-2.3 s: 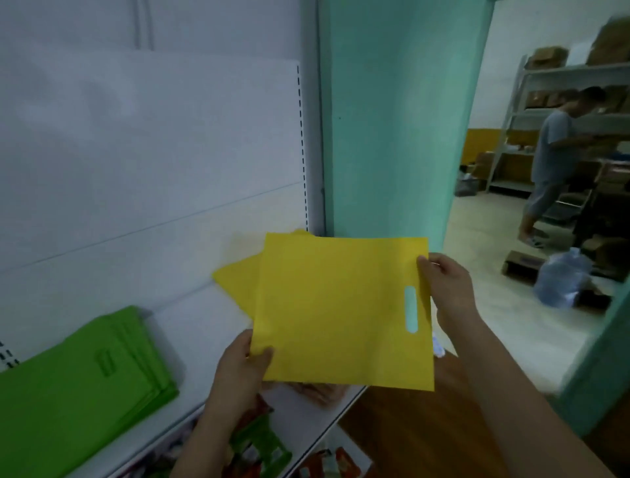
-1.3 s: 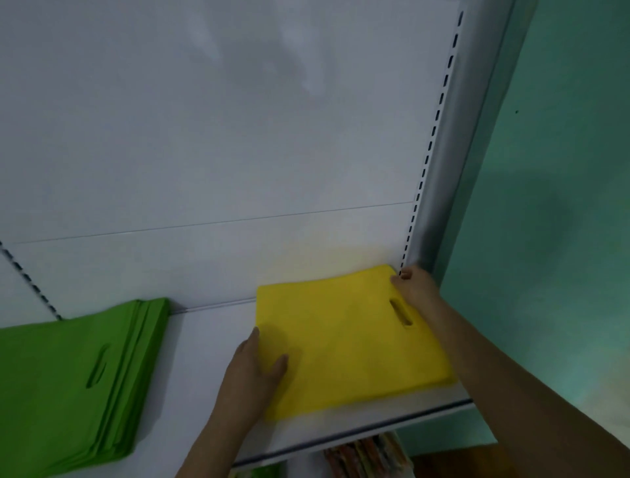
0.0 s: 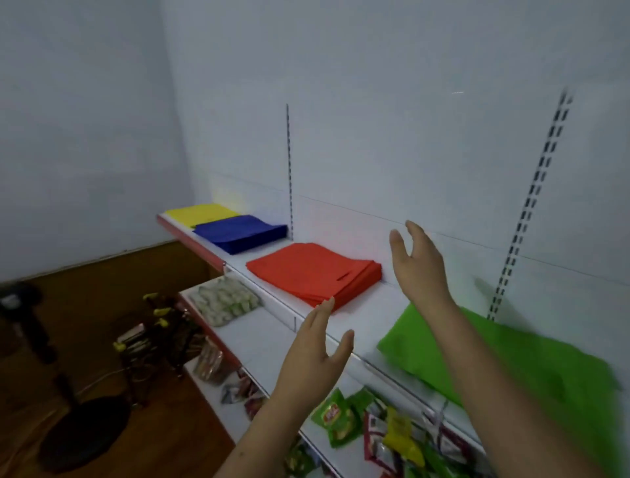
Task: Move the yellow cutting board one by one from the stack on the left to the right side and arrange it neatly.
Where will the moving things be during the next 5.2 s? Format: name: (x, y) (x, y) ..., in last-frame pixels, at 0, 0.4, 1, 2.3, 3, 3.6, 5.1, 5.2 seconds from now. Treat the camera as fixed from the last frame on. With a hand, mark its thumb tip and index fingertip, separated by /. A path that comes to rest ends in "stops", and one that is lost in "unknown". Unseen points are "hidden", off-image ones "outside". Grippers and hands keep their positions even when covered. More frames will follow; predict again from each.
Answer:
yellow flat bag with handle slot: (201, 214) (201, 214) (201, 214) (202, 220) (178, 195) (173, 232) outside outside
left hand: (352, 328)/(332, 291) (247, 273)/(237, 252) (199, 215)/(195, 207) (181, 209)/(183, 207) (167, 191)/(172, 187) (172, 222)/(168, 224) outside outside
right hand: (393, 231)/(405, 219) (282, 207)/(296, 201) (228, 178)/(240, 178) (216, 215)/(228, 219) (185, 189)/(186, 195) (155, 229)/(158, 228) unknown

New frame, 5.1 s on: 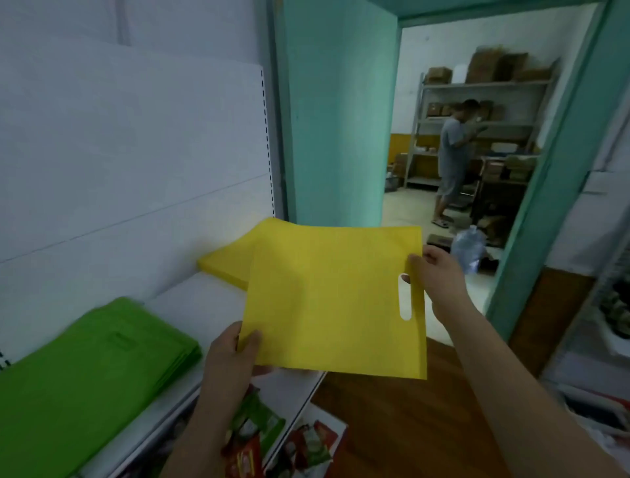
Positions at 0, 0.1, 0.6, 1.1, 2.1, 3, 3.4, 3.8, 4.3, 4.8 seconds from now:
yellow flat bag with handle slot: (335, 299) (340, 279) (302, 246) (275, 259) (260, 247) stops
left hand: (259, 329)/(265, 329) (274, 306)/(281, 309) (268, 272)/(271, 286) (256, 273)/(239, 277) (206, 272)/(159, 270) unknown
right hand: (412, 260)/(404, 258) (408, 243)/(400, 240) (332, 201)/(329, 203) (280, 214)/(281, 218) (155, 204)/(136, 199) unknown

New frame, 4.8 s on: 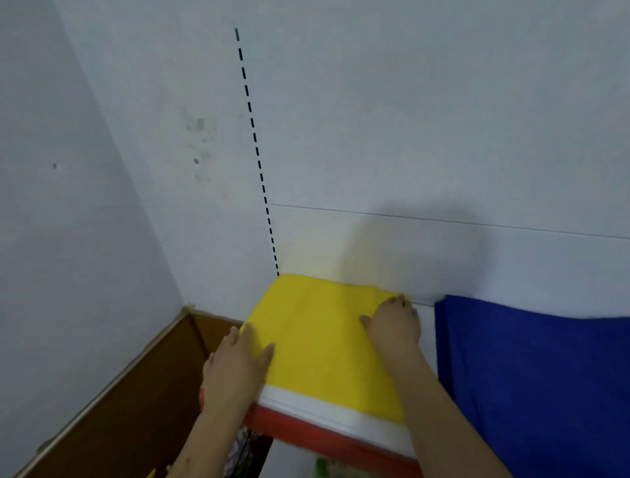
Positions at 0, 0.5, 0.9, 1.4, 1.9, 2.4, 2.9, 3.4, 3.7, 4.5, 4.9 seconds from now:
yellow flat bag with handle slot: (325, 340) (327, 321) (506, 390) hidden hidden hidden hidden hidden hidden hidden hidden
left hand: (272, 339)/(246, 318) (263, 321)/(271, 305) (390, 347)/(399, 344) unknown
right hand: (363, 311)/(396, 295) (376, 293)/(377, 287) outside unknown

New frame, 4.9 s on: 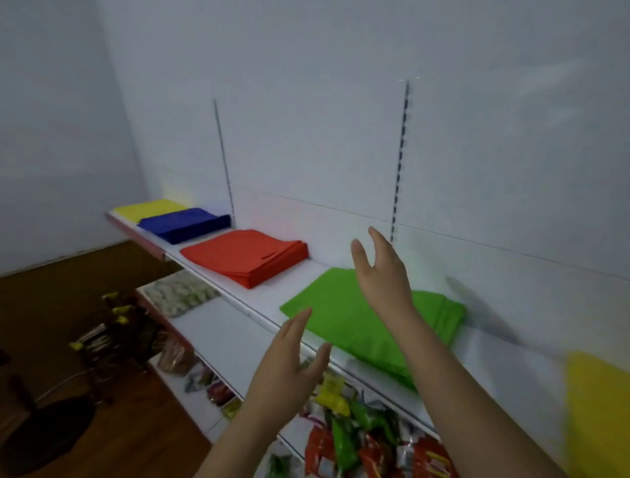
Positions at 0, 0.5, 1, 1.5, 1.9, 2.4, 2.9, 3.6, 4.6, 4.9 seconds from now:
yellow flat bag with handle slot: (150, 209) (150, 209) (150, 209) (150, 209) (150, 209) (150, 218) (138, 193) (121, 206) (209, 351) (301, 391)
left hand: (331, 339)/(312, 298) (150, 273)/(145, 250) (131, 225)/(127, 214) (119, 206)/(117, 196) (110, 198)/(112, 191) (126, 207)/(124, 203) (114, 190)/(119, 185) (121, 194)/(129, 191) (250, 307)/(243, 306) (329, 330)/(318, 327)
right hand: (354, 240)/(370, 224) (187, 214)/(209, 205) (164, 193)/(178, 188) (158, 172)/(171, 167) (146, 175)/(162, 172) (162, 210)/(182, 206) (148, 188)/(154, 191) (121, 211)/(126, 207) outside/(173, 473) outside

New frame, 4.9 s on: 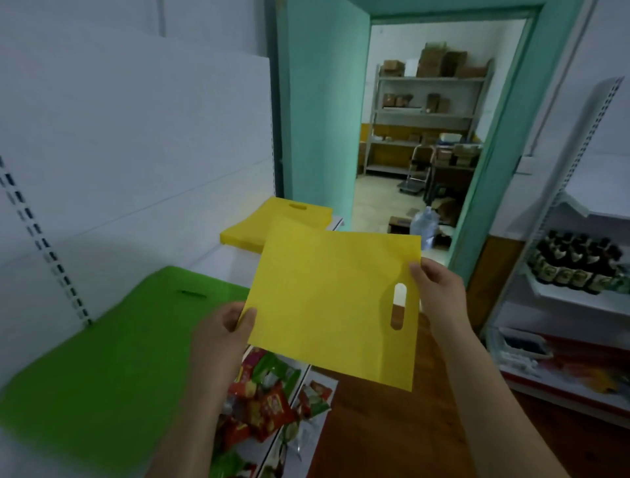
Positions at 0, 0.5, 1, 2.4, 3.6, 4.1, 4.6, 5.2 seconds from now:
yellow flat bag with handle slot: (335, 301) (350, 231) (309, 221) (279, 224) stops
left hand: (255, 308)/(258, 312) (303, 242)/(301, 240) (281, 240)/(284, 250) (270, 248)/(241, 241) unknown
right hand: (412, 262)/(403, 260) (390, 202)/(382, 201) (323, 181)/(319, 183) (231, 197)/(215, 190) unknown

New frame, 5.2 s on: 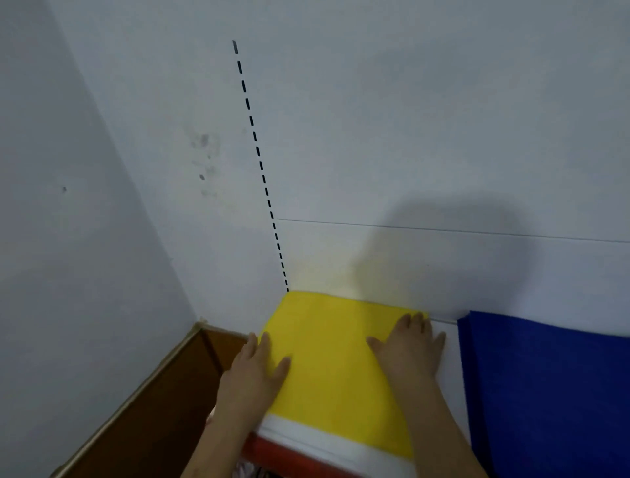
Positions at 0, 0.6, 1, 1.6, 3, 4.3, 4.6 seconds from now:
yellow flat bag with handle slot: (337, 367) (323, 352) (385, 374) hidden hidden hidden hidden
left hand: (290, 354)/(265, 327) (279, 334)/(282, 307) (319, 340)/(308, 302) outside unknown
right hand: (370, 331)/(410, 309) (373, 319)/(368, 332) (492, 363)/(493, 369) unknown

